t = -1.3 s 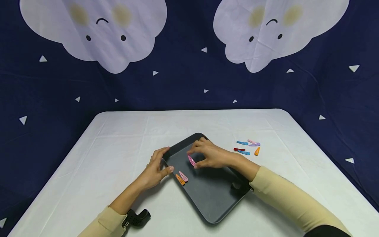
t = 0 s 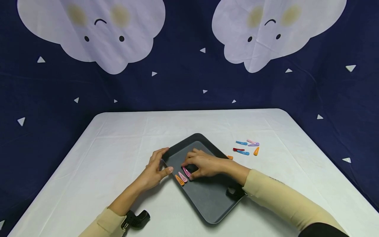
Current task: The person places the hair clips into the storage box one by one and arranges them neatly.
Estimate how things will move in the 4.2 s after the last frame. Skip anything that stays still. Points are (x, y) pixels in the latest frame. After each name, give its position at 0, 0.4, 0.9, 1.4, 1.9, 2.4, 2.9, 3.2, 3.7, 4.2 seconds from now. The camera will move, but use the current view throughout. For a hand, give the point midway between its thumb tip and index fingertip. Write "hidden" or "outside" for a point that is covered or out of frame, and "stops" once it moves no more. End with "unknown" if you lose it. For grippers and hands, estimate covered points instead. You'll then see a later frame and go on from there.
right hand: (186, 173) (185, 174) (184, 175) (184, 175) (184, 174) (187, 167) (197, 153) (207, 146) (229, 141) (245, 143)

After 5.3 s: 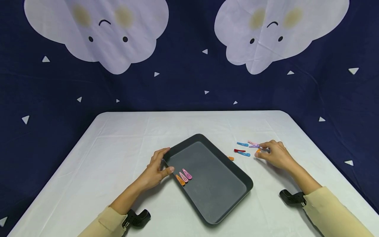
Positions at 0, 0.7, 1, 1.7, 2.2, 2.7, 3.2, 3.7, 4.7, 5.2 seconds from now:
orange hair clip: (258, 151) (258, 152) (258, 152) (258, 152) (257, 149) (250, 143) (240, 140) (226, 140) (204, 148) (195, 156)
right hand: (259, 151) (259, 152) (259, 152) (259, 153) (258, 150) (252, 144) (241, 141) (227, 141) (204, 149) (195, 157)

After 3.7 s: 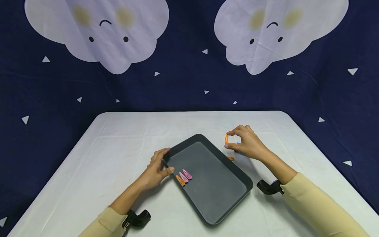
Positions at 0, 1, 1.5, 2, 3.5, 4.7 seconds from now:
orange hair clip: (226, 140) (204, 148) (195, 156) (193, 163) (191, 170) (191, 171)
right hand: (227, 141) (204, 149) (195, 157) (192, 165) (190, 172) (190, 171)

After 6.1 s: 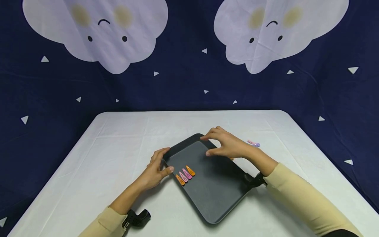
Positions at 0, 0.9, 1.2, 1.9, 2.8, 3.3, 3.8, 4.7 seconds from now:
right hand: (204, 147) (229, 143) (233, 146) (229, 154) (228, 158) (227, 159) (230, 156) (234, 160)

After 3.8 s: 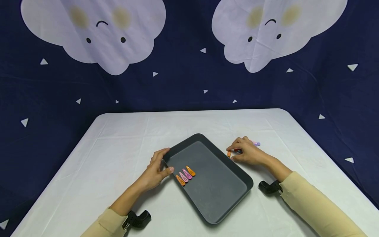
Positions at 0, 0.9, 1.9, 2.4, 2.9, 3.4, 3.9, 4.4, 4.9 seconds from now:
orange hair clip: (229, 154) (228, 153) (228, 153) (228, 149) (226, 143) (218, 144) (205, 149) (197, 158) (194, 164)
right hand: (230, 155) (234, 160) (229, 153) (229, 150) (226, 144) (218, 145) (204, 150) (196, 159) (193, 165)

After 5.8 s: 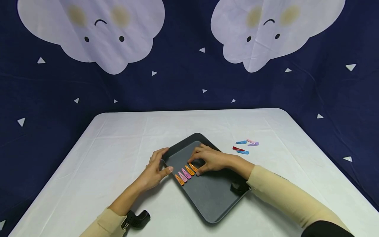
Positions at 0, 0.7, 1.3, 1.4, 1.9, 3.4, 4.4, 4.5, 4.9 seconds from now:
right hand: (192, 169) (192, 170) (193, 165) (193, 162) (205, 142) (242, 136) (240, 144) (241, 143) (242, 141)

